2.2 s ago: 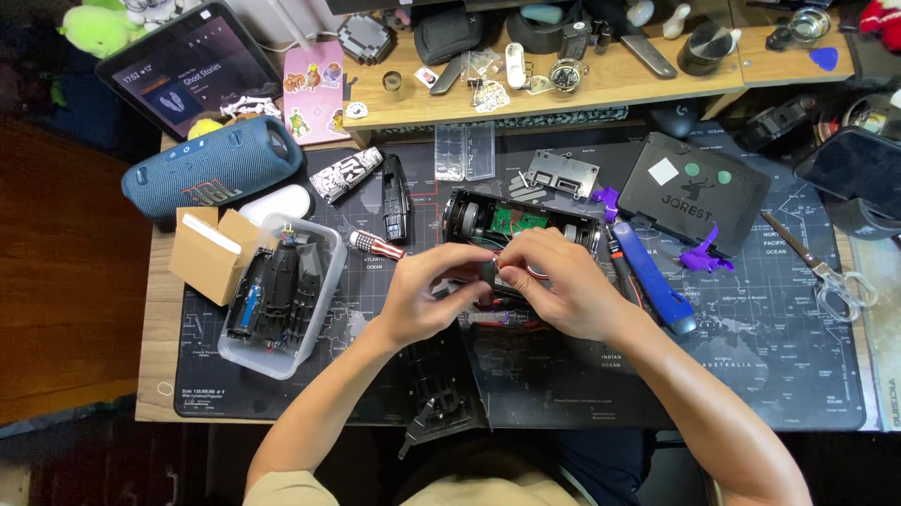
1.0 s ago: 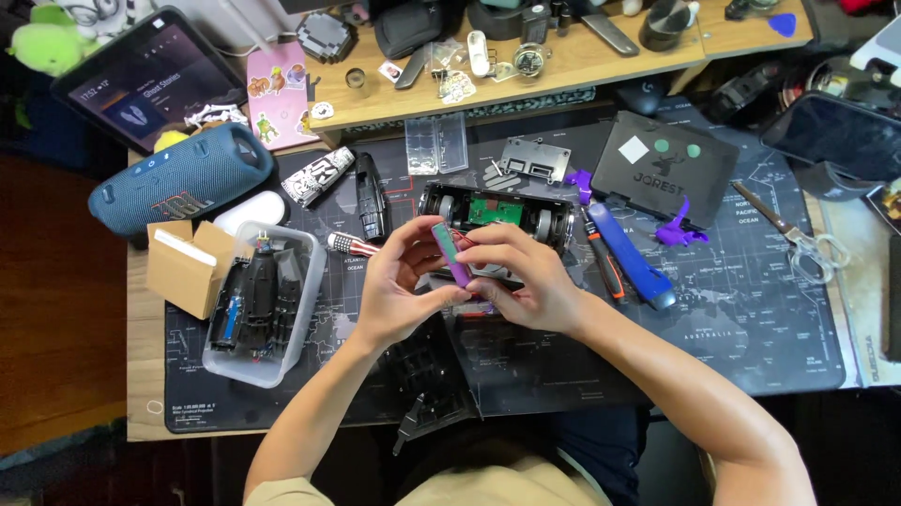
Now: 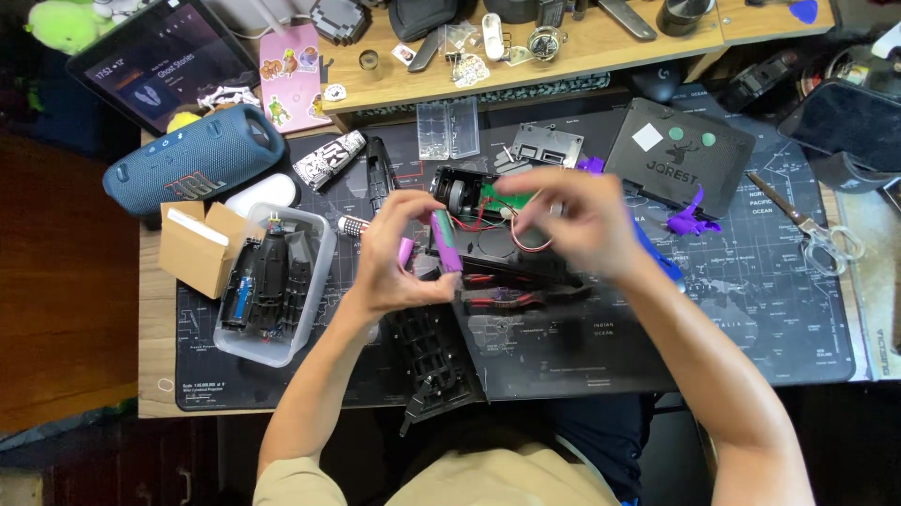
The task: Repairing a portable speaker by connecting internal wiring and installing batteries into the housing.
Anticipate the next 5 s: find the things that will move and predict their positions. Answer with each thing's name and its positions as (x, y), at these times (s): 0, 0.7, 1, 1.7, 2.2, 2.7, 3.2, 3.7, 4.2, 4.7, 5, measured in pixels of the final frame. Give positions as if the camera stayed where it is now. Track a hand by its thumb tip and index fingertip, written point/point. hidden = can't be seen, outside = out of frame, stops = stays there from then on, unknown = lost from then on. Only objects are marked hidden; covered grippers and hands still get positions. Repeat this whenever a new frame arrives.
purple cylindrical battery with green strip: (446, 242) (433, 226) (434, 246) (455, 309) (456, 319) (452, 311) (425, 240) (425, 223) (419, 224) (421, 231) (423, 235)
open black speaker housing with green circuit board: (504, 221) (502, 221) (499, 207) (521, 198) (520, 198) (510, 198) (507, 205) (508, 213) stops
left hand: (461, 271)/(442, 206) (446, 253)/(429, 196) (456, 271)/(434, 213) (470, 308)/(450, 279) (473, 324)/(452, 286) (472, 323)/(450, 272) (448, 283)/(426, 209) (438, 256)/(427, 200) (435, 257)/(423, 197) (441, 263)/(423, 201) (444, 268)/(424, 205)
right hand: (516, 211)/(504, 193) (536, 179)/(529, 172) (534, 179)/(529, 160) (567, 231)/(571, 195) (561, 219)/(560, 186) (550, 206)/(549, 176) (537, 183)/(534, 166) (534, 182)/(533, 169) (540, 169)/(531, 167) (548, 160)/(529, 165) (549, 162)/(533, 167)

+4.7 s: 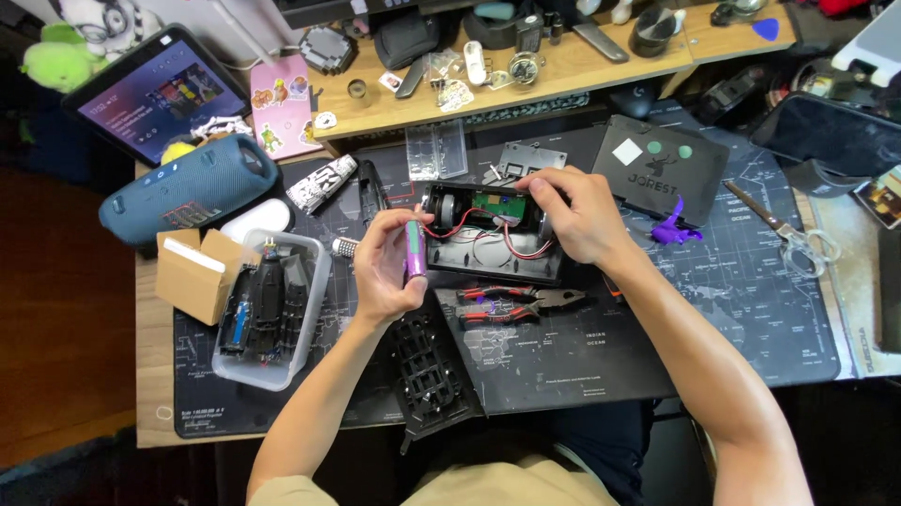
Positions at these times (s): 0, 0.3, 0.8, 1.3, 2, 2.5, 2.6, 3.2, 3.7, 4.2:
left hand: (436, 281)/(416, 221) (440, 285)/(418, 225) (443, 288)/(417, 229) (450, 292)/(417, 230) (450, 292)/(419, 231) (447, 279)/(423, 223) stops
right hand: (534, 178)/(518, 183) (536, 180)/(521, 185) (544, 174)/(522, 183) (543, 173)/(517, 185) (538, 186)/(520, 193) (523, 190)/(517, 189) (524, 191)/(518, 188) (516, 228)/(512, 189) stops

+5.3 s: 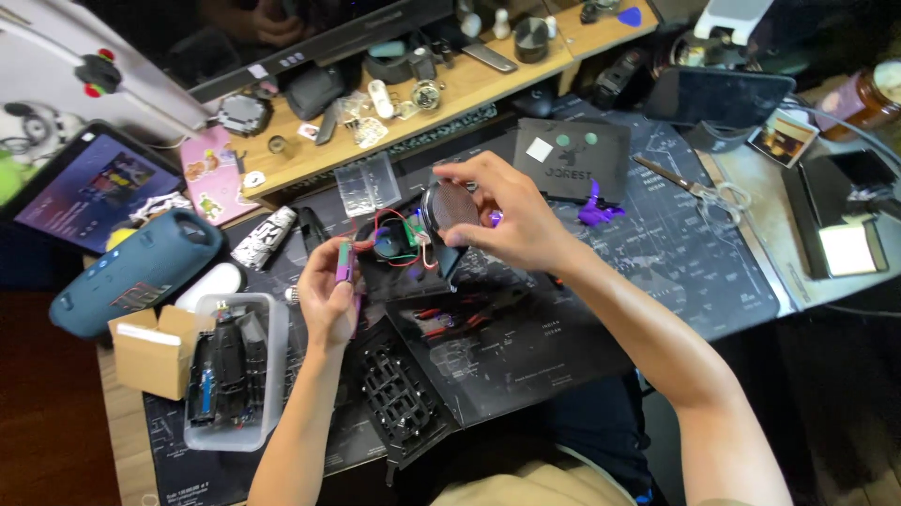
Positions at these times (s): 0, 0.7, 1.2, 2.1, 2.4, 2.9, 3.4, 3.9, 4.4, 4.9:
purple cylindrical battery with green strip: (343, 266) (322, 306) (326, 313) (359, 372) (363, 373) (373, 374) (373, 364) (372, 360) stops
open black speaker housing with green circuit board: (414, 242) (400, 231) (407, 225) (391, 257) (389, 258) (394, 261) (401, 254) stops
left hand: (352, 284)/(349, 243) (355, 336)/(319, 270) (361, 350)/(320, 277) (381, 404)/(341, 346) (382, 402)/(348, 344) (390, 398)/(359, 347) (393, 369)/(361, 335) (390, 360)/(361, 328) stops
right hand: (444, 243)/(441, 168) (480, 199)/(456, 135) (491, 186)/(459, 132) (453, 274)/(451, 240) (440, 262)/(418, 226) (444, 270)/(420, 225) (435, 249)/(419, 221) stops

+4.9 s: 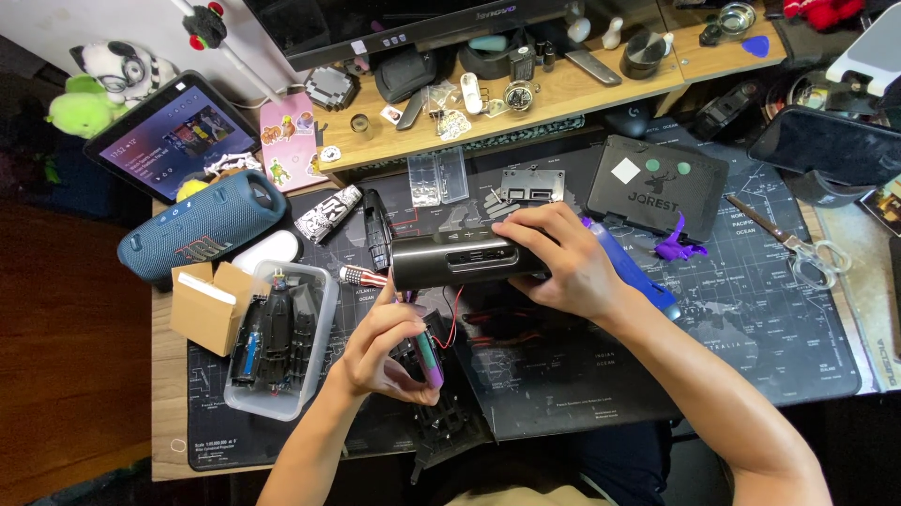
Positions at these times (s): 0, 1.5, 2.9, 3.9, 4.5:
purple cylindrical battery with green strip: (428, 358) (430, 357) (403, 337) (423, 360) (425, 371)
open black speaker housing with green circuit board: (473, 257) (473, 257) (471, 264) (477, 275) (476, 273)
left hand: (444, 362)/(423, 326) (443, 360)/(423, 324) (431, 371)/(397, 301) (446, 380)/(419, 324) (445, 379)/(420, 342)
right hand: (507, 263)/(497, 230) (508, 264)/(496, 230) (503, 276)/(496, 236) (517, 279)/(495, 237) (503, 284)/(492, 250)

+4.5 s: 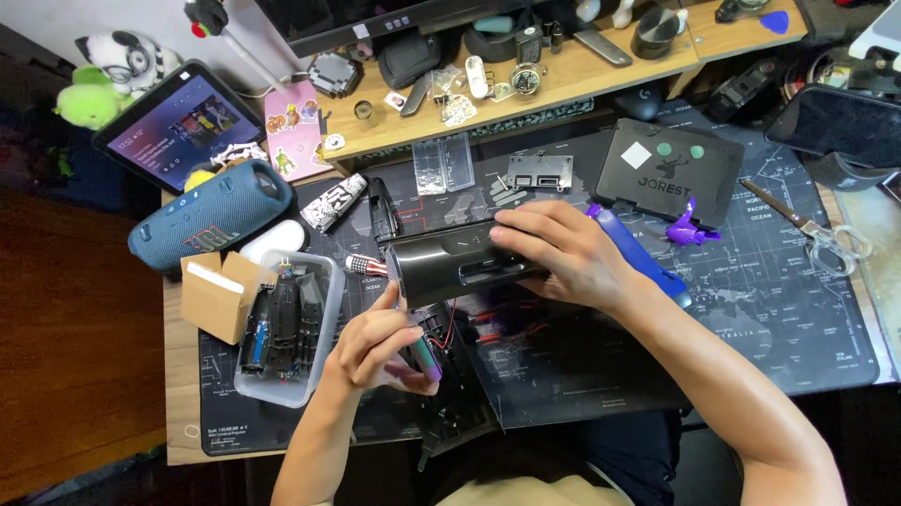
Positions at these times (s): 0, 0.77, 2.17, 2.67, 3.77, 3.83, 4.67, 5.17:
left hand: (446, 366)/(420, 330) (452, 354)/(431, 325) (449, 363)/(430, 319) (450, 361)/(430, 317) (449, 360)/(428, 315) (449, 358)/(429, 314) (445, 351)/(421, 310) (445, 356)/(416, 308)
right hand: (504, 271)/(492, 236) (530, 243)/(500, 228) (521, 238)/(498, 227) (525, 235)/(498, 227) (521, 237)/(497, 226) (523, 238)/(498, 226) (534, 245)/(508, 223) (532, 248)/(511, 222)

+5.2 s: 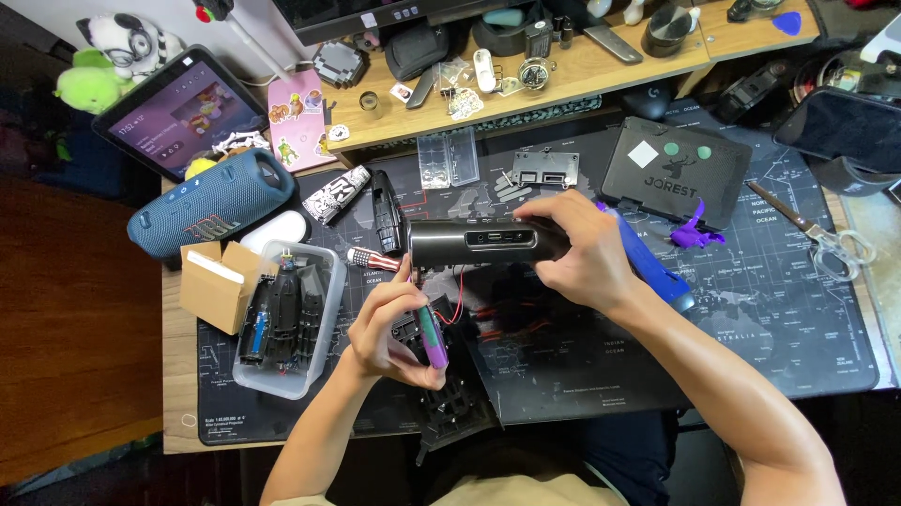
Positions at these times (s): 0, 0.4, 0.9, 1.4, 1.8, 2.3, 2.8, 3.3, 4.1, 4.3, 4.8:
purple cylindrical battery with green strip: (431, 337) (428, 346) (438, 353) (415, 347) (407, 336) (386, 307) (392, 303) (404, 280) (422, 286) (425, 289) (439, 297)
open black speaker housing with green circuit board: (489, 243) (490, 248) (490, 258) (473, 274) (472, 272) (472, 269) (483, 263) (497, 259) stops
left hand: (450, 349)/(423, 301) (453, 368)/(422, 311) (459, 375)/(431, 319) (440, 379)/(410, 310) (437, 377)/(405, 298) (414, 351)/(383, 275) (416, 361)/(399, 268) (409, 299)/(406, 251) (438, 317)/(421, 261) (442, 319)/(424, 263) (449, 319)/(438, 270)
right hand: (539, 243)/(520, 216) (539, 252)/(521, 221) (523, 246)/(515, 226) (504, 258)/(491, 260) (501, 252)/(497, 248) (523, 221)/(499, 246) (525, 221)/(514, 222) (538, 204)/(523, 215) (574, 173)/(557, 185) (572, 177)/(555, 190) (542, 216)/(534, 217)

